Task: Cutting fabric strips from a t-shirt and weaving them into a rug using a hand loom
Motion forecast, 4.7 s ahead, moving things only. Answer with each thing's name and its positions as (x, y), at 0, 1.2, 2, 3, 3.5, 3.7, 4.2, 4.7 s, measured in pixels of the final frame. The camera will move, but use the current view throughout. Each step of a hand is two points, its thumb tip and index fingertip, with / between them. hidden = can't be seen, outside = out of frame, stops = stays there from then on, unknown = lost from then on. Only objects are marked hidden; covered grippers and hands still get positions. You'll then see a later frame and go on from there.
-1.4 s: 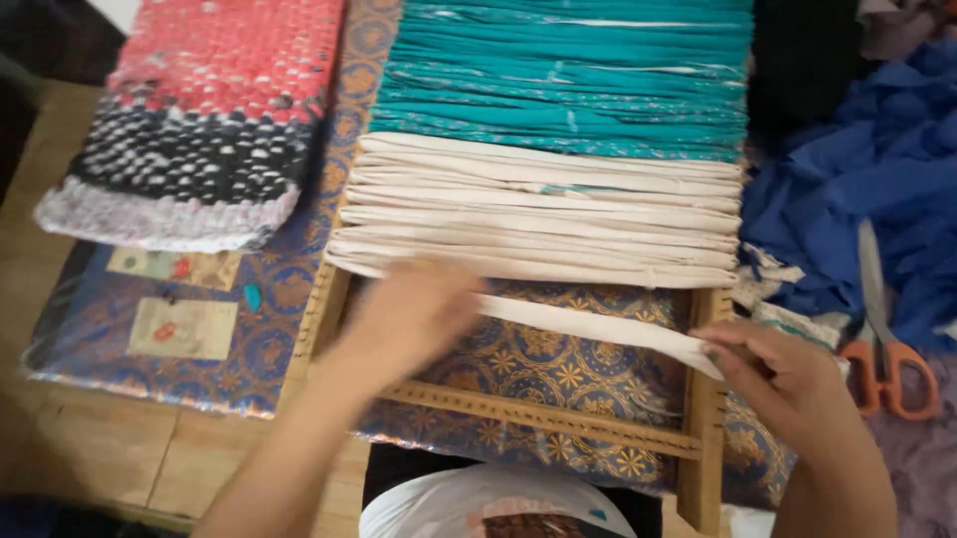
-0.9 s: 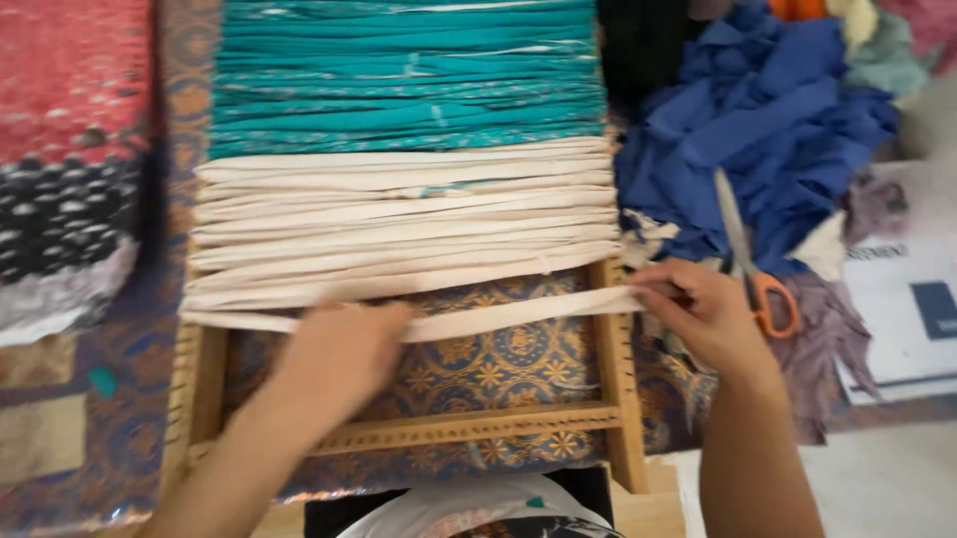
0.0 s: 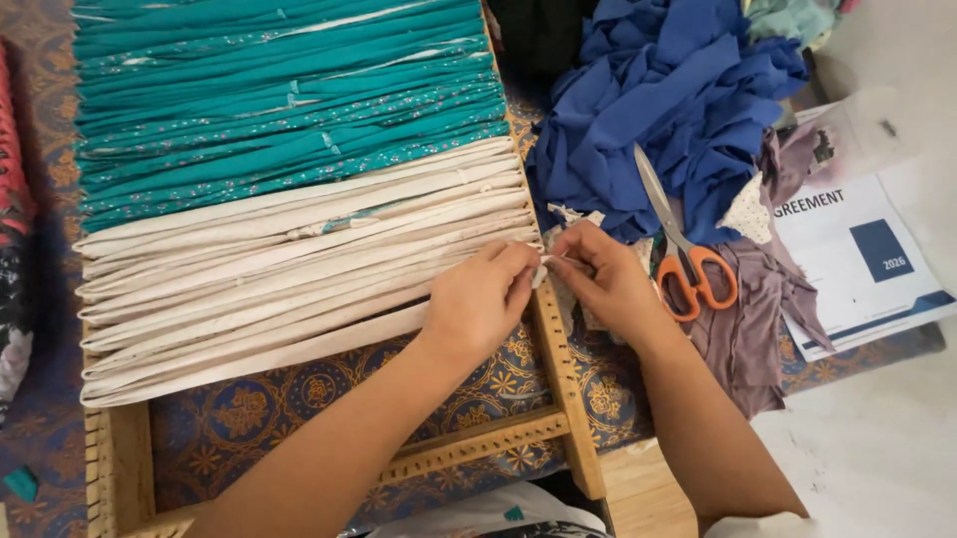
long cream fabric strip: (538, 269) (538, 266) (477, 335) (530, 366) (506, 384) (501, 361) (478, 383) (451, 389)
left hand: (531, 277)/(533, 265) (524, 289)/(523, 283) (375, 375)/(368, 346) (435, 392)/(451, 381) (387, 407)/(404, 392) (377, 389)/(397, 376) (345, 408)/(344, 409) (255, 379)/(270, 387)
right hand: (553, 267)/(551, 256) (554, 281)/(564, 281) (447, 422)/(463, 403) (623, 365)/(621, 330) unknown

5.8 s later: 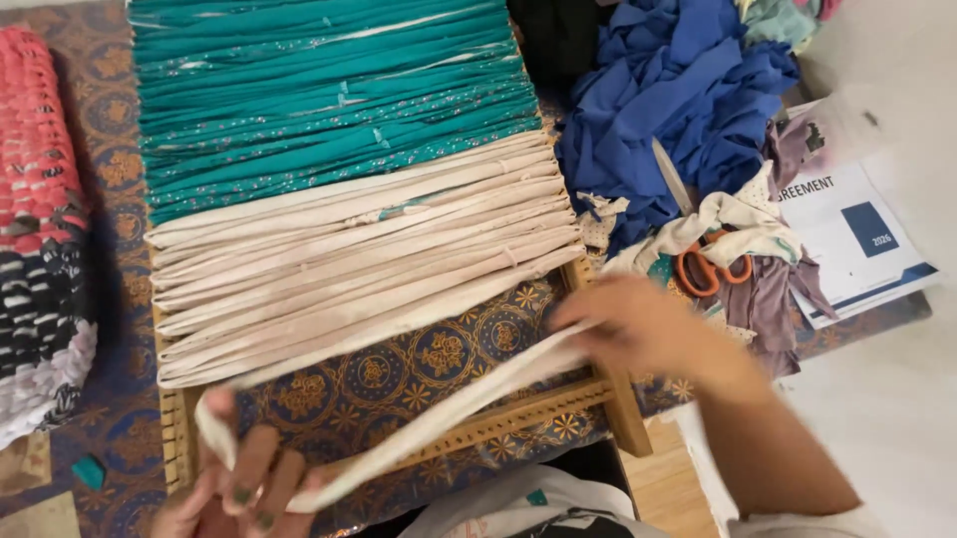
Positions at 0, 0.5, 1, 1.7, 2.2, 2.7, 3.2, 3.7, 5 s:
long cream fabric strip: (449, 409) (453, 425) (330, 451) (373, 389) (380, 391) (382, 397) (402, 395) (321, 427) (385, 395)
left hand: (205, 474)/(222, 400) (245, 491)/(274, 442) (129, 486)/(139, 432) (134, 417)/(138, 401) (136, 429)/(143, 418) (127, 427)/(137, 418) (220, 459)/(231, 412) (95, 456)/(104, 432) (133, 444)/(139, 423)
right hand: (579, 346)/(565, 324) (627, 302)/(621, 269) (504, 437)/(501, 421) (574, 382)/(548, 351) (587, 376)/(566, 352) (593, 379)/(576, 362) (582, 384)/(564, 364) (506, 428)/(487, 409) (584, 381)/(566, 361)

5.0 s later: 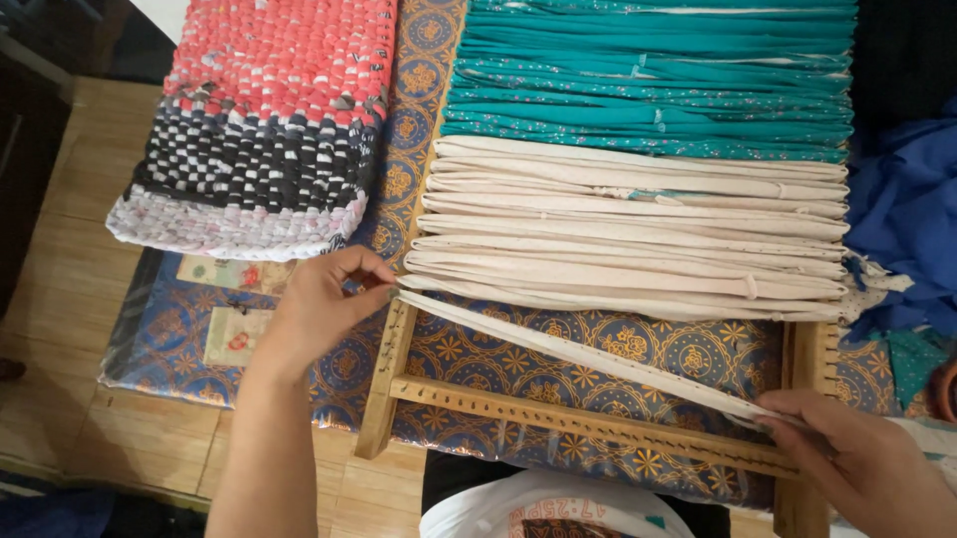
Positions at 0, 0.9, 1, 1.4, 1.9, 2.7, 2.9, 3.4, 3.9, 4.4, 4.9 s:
long cream fabric strip: (576, 353) (692, 387) (702, 385) (675, 396) (677, 385) (730, 379) (788, 392) (863, 345) (877, 349) (871, 339) (884, 344)
left hand: (382, 296)/(391, 283) (575, 334)/(599, 320) (610, 335)/(629, 325) (595, 312)/(612, 286) (528, 324)/(536, 299) (660, 340)/(672, 283) (741, 340)/(780, 302) (858, 360)/(867, 339) (858, 346)/(869, 342) (847, 351)/(846, 341) (841, 351)/(856, 348)
right hand: (785, 441)/(770, 410) (879, 451)/(863, 442) (869, 438)/(851, 429) (887, 467)/(873, 459) (891, 451)/(877, 441) (895, 423)/(883, 409) (909, 454)/(892, 417) (863, 364)/(865, 344) (876, 366)/(876, 349) (878, 357)/(874, 340) (922, 359)/(916, 381)

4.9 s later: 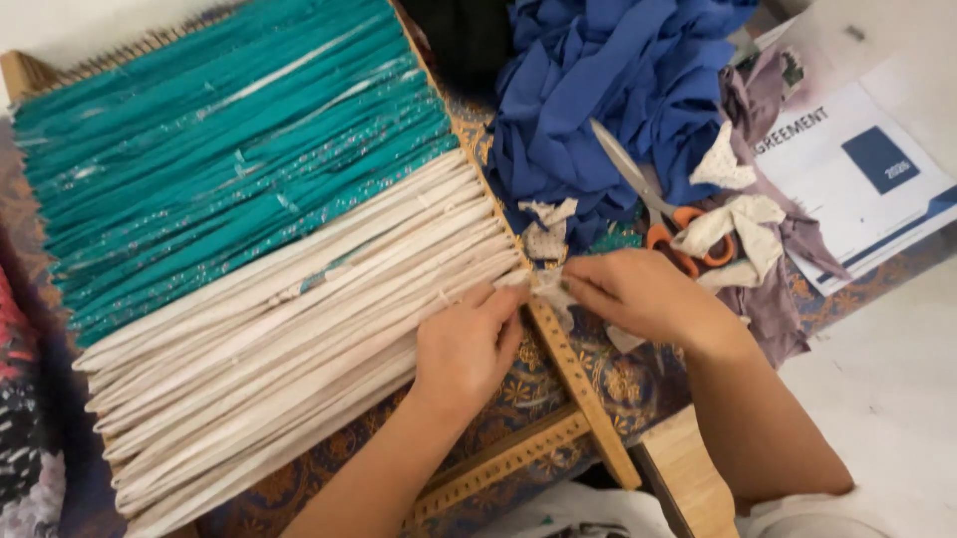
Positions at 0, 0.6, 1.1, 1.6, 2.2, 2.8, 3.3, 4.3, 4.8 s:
long cream fabric strip: (544, 284) (544, 297) (526, 333) (505, 382) (488, 385) (503, 507) (396, 523) (270, 536) (282, 518)
left hand: (516, 314)/(528, 300) (511, 321)/(525, 306) (505, 322)/(528, 298) (531, 314)/(532, 296) (473, 428)/(455, 403) outside outside outside outside
right hand: (572, 280)/(587, 294) (575, 310)/(559, 305) (541, 380)/(532, 376) (498, 458)/(504, 448) (482, 499)/(459, 474) (703, 385)/(690, 383) (516, 458)/(497, 453) (446, 462)/(412, 458) (466, 437)/(433, 434)

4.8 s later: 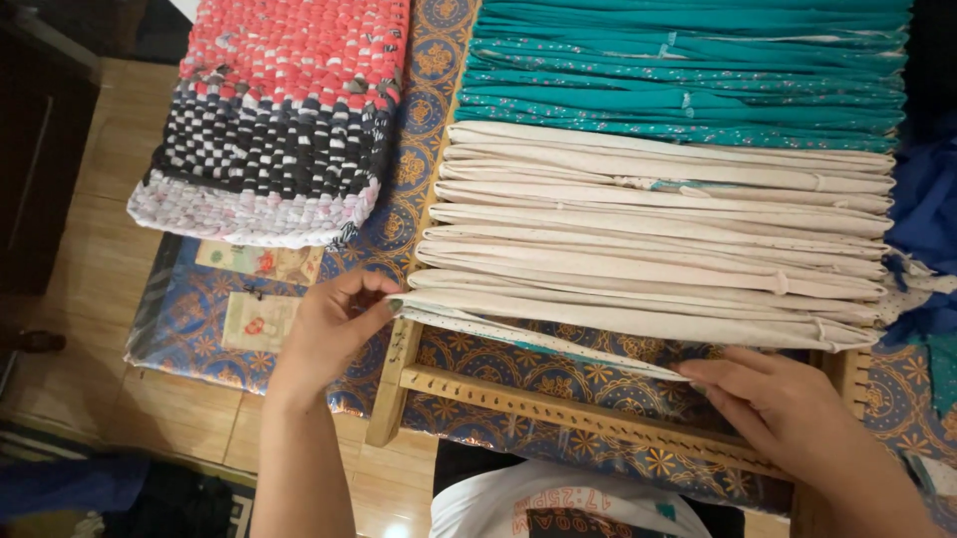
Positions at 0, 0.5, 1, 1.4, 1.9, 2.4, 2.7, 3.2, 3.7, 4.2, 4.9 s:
long cream fabric strip: (531, 341) (530, 344) (533, 345) (542, 340) (554, 355) (545, 371) (545, 364) (540, 357) (537, 353) (677, 392) (711, 405)
left hand: (392, 310)/(400, 298) (388, 318)/(397, 298) (391, 309)/(395, 287) (394, 307)/(400, 285) (393, 304)/(406, 295) (393, 295)/(404, 282) (405, 300)/(401, 297) (401, 305)/(404, 303) (410, 287)/(413, 254) (625, 346)/(630, 260) (787, 323)/(840, 233)
right hand: (716, 395)/(684, 370) (713, 398)/(686, 375) (714, 395)/(688, 374) (724, 384)/(703, 365) (739, 421)/(715, 400) (685, 450)/(701, 446) (692, 432)/(696, 422) (686, 418)/(683, 407) (699, 417)/(682, 399) (773, 425)/(785, 425) (765, 436)/(785, 437)

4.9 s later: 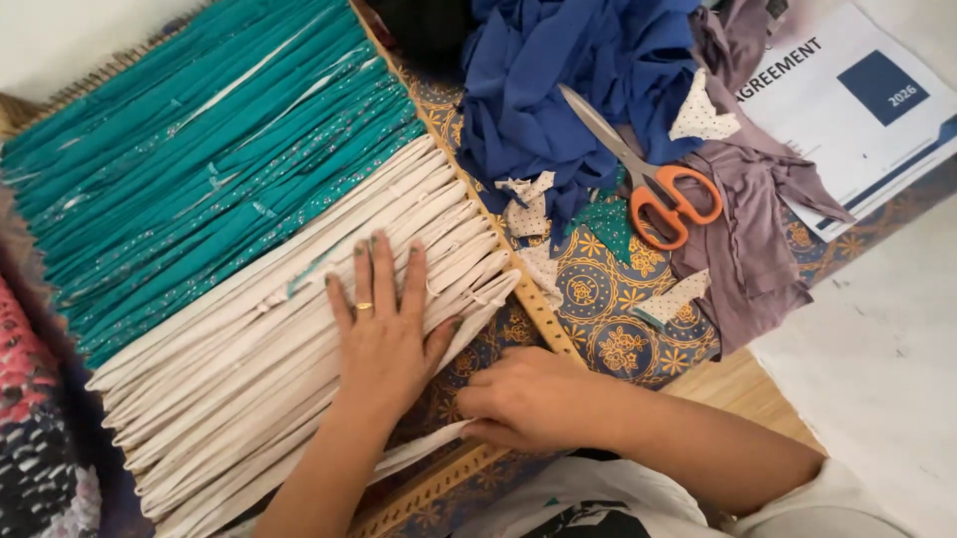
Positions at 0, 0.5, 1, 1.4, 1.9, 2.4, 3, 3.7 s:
long cream fabric strip: (419, 447) (447, 438) (444, 448) (443, 452) (445, 415) (401, 338) (403, 322) (413, 327)
orange-handled scissors: (641, 173) (641, 173) (641, 173) (641, 173) (641, 173) (641, 173) (862, 68) (800, 115)
left hand: (456, 321)/(416, 247) (508, 306)/(521, 279) (508, 294)/(510, 284) (512, 302)/(523, 281) (470, 347)/(486, 295) (388, 364)/(398, 342) (381, 354)/(387, 327) (397, 353)/(400, 334)
right hand: (475, 433)/(492, 420) (479, 438)/(485, 425) (479, 445)/(480, 429) (481, 449)/(480, 437) (472, 415)/(465, 402) (580, 219)/(586, 178) (821, 125)/(844, 104) outside

